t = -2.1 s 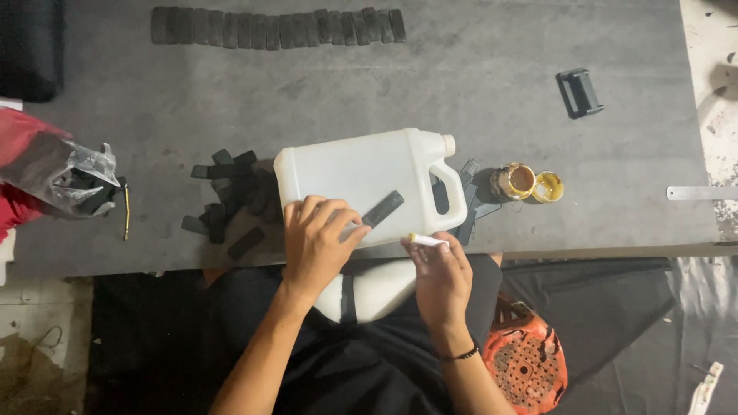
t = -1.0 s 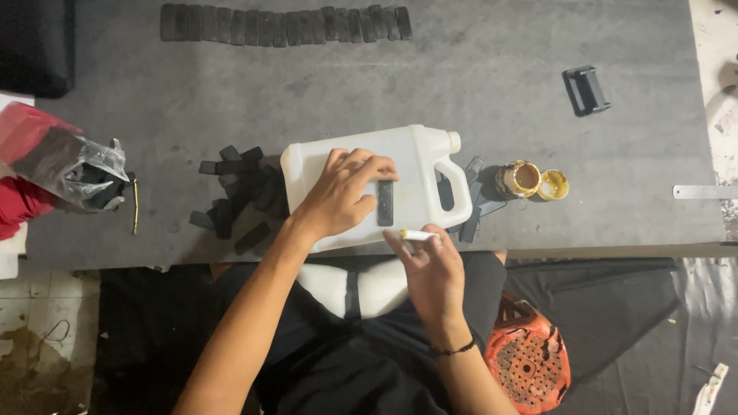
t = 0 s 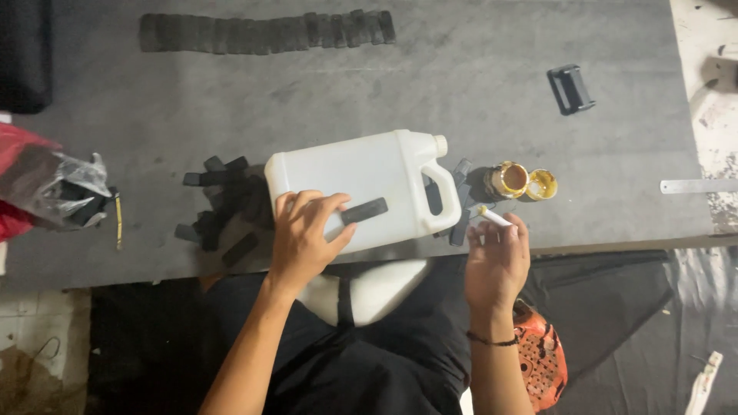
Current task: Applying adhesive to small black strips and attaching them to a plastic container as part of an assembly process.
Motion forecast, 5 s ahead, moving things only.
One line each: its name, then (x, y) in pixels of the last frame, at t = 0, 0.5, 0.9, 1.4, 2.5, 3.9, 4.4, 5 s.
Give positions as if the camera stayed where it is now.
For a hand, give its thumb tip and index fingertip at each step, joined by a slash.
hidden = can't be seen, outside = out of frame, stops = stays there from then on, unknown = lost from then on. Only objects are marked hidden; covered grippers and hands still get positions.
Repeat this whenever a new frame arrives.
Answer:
white glue applicator stick: (495, 217) (548, 199) (547, 177) (543, 175) (564, 180) (392, 209) (383, 208) (389, 212)
right hand: (514, 230)/(510, 216) (552, 209)/(553, 202) (546, 186)/(545, 183) (537, 183)/(540, 177) (574, 189)/(569, 187) (402, 213)/(397, 201) (394, 212)/(386, 203) (403, 216)/(395, 209)

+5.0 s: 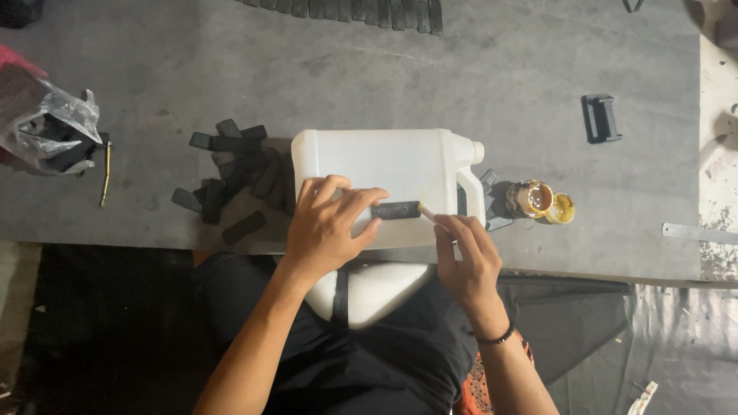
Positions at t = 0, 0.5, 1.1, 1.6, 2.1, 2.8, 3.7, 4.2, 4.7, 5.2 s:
small black strip: (397, 210) (398, 209) (397, 209) (396, 208) (396, 210) (395, 210) (388, 202) (410, 213) (428, 214) (485, 126)
white glue applicator stick: (432, 217) (420, 227) (422, 217) (399, 221) (439, 228) (429, 165) stops
left hand: (376, 218)/(385, 196) (377, 220)/(385, 198) (378, 220)/(386, 197) (380, 219)/(385, 196) (376, 221)/(384, 198) (376, 220)/(383, 198) (369, 216)/(365, 193) (390, 222)/(392, 201) (406, 216)/(415, 184) (402, 199)/(391, 156)
right hand: (440, 223)/(435, 214) (425, 235)/(421, 228) (423, 227)/(419, 219) (409, 228)/(403, 220) (448, 241)/(451, 237) (436, 177)/(443, 178) (435, 212)/(449, 196) (445, 210)/(435, 202) (440, 232)/(452, 206) (486, 153)/(501, 143)

